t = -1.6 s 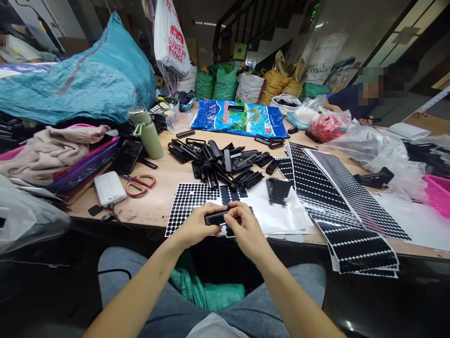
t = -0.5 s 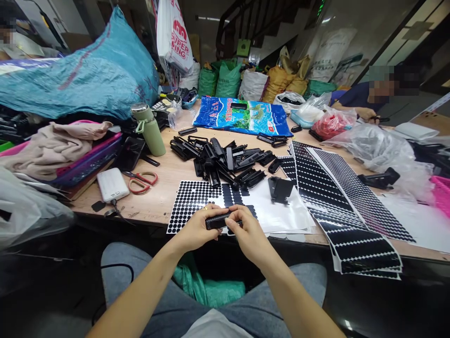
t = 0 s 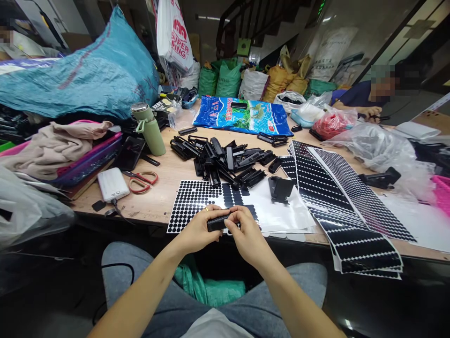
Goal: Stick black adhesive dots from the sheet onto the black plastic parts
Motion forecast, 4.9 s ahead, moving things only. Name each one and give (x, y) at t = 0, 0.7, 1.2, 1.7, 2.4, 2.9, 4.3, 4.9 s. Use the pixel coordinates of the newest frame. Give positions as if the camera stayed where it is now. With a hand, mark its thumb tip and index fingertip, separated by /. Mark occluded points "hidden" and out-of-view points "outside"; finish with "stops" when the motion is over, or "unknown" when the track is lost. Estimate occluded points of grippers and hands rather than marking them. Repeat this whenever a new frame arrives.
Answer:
black plastic part: (218, 223) (196, 225) (186, 223) (190, 225) (205, 223) (188, 212) (210, 216) (211, 220)
left hand: (220, 232)/(235, 211) (195, 237)/(201, 218) (193, 229)/(196, 213) (201, 230)/(202, 212) (203, 230)/(202, 215) (187, 220)/(184, 207) (208, 223)/(206, 210) (217, 226)/(215, 212)
right hand: (229, 220)/(229, 226) (217, 200)/(217, 202) (204, 211)/(203, 215) (205, 215)/(205, 219) (221, 202)/(219, 210) (217, 200)/(216, 205) (250, 205)/(253, 206) (229, 215)/(229, 221)

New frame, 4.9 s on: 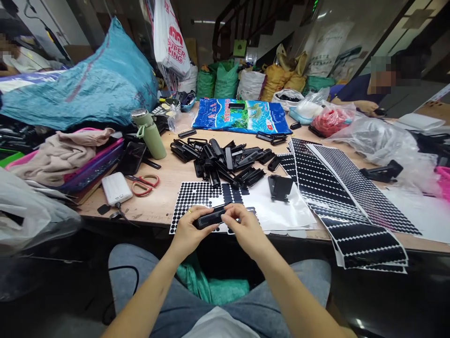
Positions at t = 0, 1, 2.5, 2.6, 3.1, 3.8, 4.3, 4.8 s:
black plastic part: hidden hidden (196, 193) (200, 197) (207, 207) (221, 211) (222, 211) (221, 217)
left hand: (217, 224)/(215, 211) (220, 228)/(219, 214) (185, 189)/(187, 188) (189, 195)/(192, 193) (199, 201)/(204, 200) (208, 206)/(213, 205) (208, 207)/(213, 205) (214, 211)/(219, 209)
right hand: (228, 213)/(229, 219) (223, 219)/(223, 225) (216, 205)/(215, 208) (216, 199)/(216, 204) (218, 200)/(217, 205) (253, 207)/(255, 209) (249, 204)/(248, 209) (228, 214)/(228, 219)

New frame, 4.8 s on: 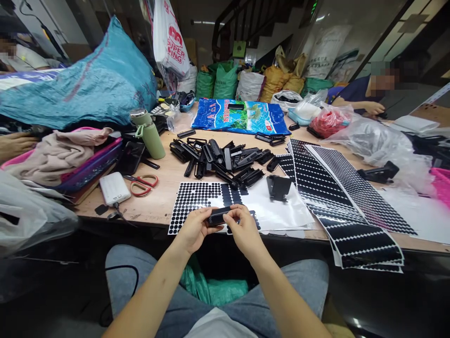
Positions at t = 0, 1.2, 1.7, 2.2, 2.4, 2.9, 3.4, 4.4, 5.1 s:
bunch of black plastic parts: hidden hidden (182, 162) (197, 194) (204, 212) (208, 217) (210, 218) hidden (220, 228)
left hand: (212, 211)/(218, 209) (206, 185)/(199, 177) (190, 174)/(188, 172) (183, 180)/(187, 184) (196, 190)/(201, 197) (200, 196)/(205, 202) (203, 198)/(206, 204) unknown
right hand: (227, 214)/(226, 219) (240, 211)/(245, 211) (217, 196)/(215, 196) (217, 185)/(216, 190) (217, 194)/(217, 199) (221, 203)/(222, 208) (222, 204)/(224, 207) (254, 210)/(256, 210) (230, 215)/(230, 222)

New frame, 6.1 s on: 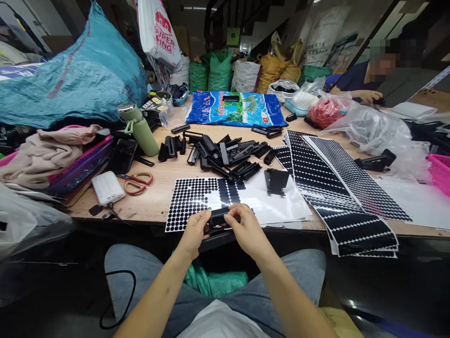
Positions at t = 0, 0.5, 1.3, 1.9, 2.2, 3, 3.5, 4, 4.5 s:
bunch of black plastic parts: (218, 228) (218, 229) (213, 262) (200, 228) (202, 230) (213, 225) (212, 226) (212, 231) (213, 232)
black oblong sticker: hidden hidden hidden hidden hidden hidden (246, 210) (228, 219) (227, 220)
left hand: (213, 210)/(217, 215) (214, 211)/(217, 217) (217, 231)/(218, 224) (206, 213)/(207, 208) (209, 215)/(210, 208) (214, 214)/(213, 206) (214, 214)/(215, 207) (217, 219)/(219, 211) (218, 220)/(219, 212)
right hand: (228, 215)/(229, 221) (229, 216)/(229, 222) (208, 198)/(208, 199) (215, 219)/(216, 224) (215, 218)/(214, 224) (249, 209)/(253, 207) (251, 207)/(250, 212) (232, 220)/(236, 225) (234, 221)/(236, 226)

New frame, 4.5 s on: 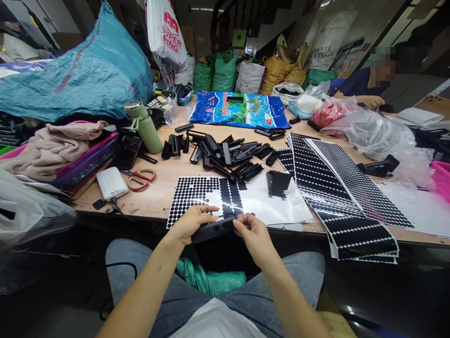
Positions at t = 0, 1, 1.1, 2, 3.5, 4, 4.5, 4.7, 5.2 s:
bunch of black plastic parts: hidden (171, 140) (170, 140) (199, 179) (214, 192) (217, 198) (217, 199) (217, 199) (209, 180)
left hand: (219, 217)/(220, 210) (180, 147)/(167, 139) (177, 150)/(168, 141) (199, 189)/(203, 180) (209, 202)/(212, 188) (209, 209)/(216, 193) (211, 210)/(217, 195) (211, 210)/(216, 193) (202, 189)/(203, 184)

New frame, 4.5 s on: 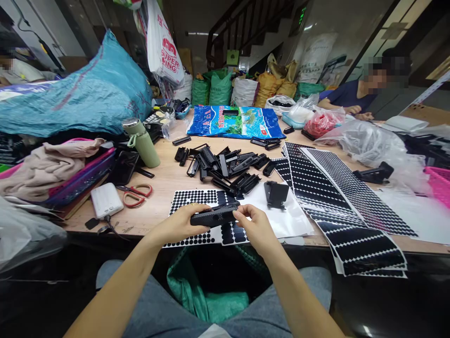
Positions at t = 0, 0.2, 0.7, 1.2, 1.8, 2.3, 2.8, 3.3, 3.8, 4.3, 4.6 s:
bunch of black plastic parts: (214, 216) (215, 216) (206, 195) (192, 200) (185, 210) (185, 209) (194, 205) (196, 206) (197, 207) (199, 215) (192, 220)
left hand: (208, 228)/(214, 211) (208, 228)/(213, 209) (199, 205)/(200, 200) (182, 201)/(191, 202) (185, 206)/(191, 208) (186, 204)/(194, 208) (185, 205)/(193, 208) (188, 204)/(194, 209) (189, 206)/(197, 211) (190, 213)/(196, 218) (192, 215)/(194, 219)
right hand: (235, 210)/(237, 217) (236, 210)/(237, 216) (229, 196)/(231, 196) (210, 221)/(210, 223) (196, 203)/(198, 206) (196, 204)/(197, 207) (227, 192)/(228, 194) (242, 198)/(246, 198) (241, 199)/(244, 199) (236, 196)/(235, 200) (193, 221)/(194, 228)

